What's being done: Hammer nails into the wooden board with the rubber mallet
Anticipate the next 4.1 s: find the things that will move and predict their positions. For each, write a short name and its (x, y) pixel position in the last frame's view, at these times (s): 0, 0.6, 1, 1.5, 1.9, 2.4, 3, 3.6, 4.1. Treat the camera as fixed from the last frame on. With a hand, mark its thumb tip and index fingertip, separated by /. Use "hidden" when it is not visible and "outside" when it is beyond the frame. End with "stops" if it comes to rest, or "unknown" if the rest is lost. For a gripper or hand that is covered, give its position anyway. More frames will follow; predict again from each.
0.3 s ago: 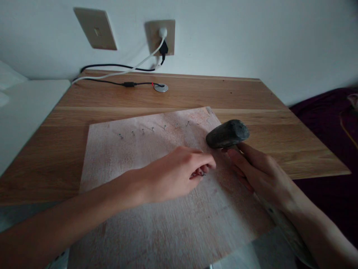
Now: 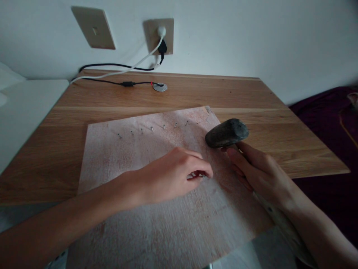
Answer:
small metal nail: (204, 176) (201, 174) (200, 173) (200, 169) (198, 159) (198, 147) (201, 136) (202, 118) (197, 120)
left hand: (202, 176)/(212, 182) (199, 175)/(206, 180) (198, 175)/(204, 179) (196, 172)/(200, 176) (195, 160)/(198, 163) (193, 146)/(198, 152) (194, 136)/(201, 143) (200, 117)/(202, 122) (191, 120)/(199, 124)

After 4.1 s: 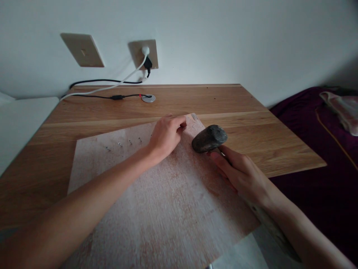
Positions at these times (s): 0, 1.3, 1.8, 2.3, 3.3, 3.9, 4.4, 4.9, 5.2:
black rubber mallet with pale handle: (219, 151) (213, 130) (220, 131) (221, 137) (221, 126) (222, 131) (228, 142) (214, 168) (202, 169)
small metal nail: (183, 128) (183, 128) (184, 129) (184, 128) (184, 127) (188, 128) (191, 129) stops
left hand: (178, 128)/(186, 131) (178, 130)/(186, 122) (180, 130)/(186, 119) (181, 129)/(184, 113) (185, 131)/(185, 112) (179, 129)/(187, 116) (182, 130)/(185, 109) (184, 127)/(189, 115) (174, 128)/(183, 119)
right hand: (210, 153)/(215, 164) (199, 130)/(204, 138) (203, 132)/(206, 142) (206, 137)/(209, 146) (201, 128)/(205, 136) (203, 132)/(208, 142) (205, 141)/(208, 148) (187, 169)/(188, 172) (179, 180)/(182, 182)

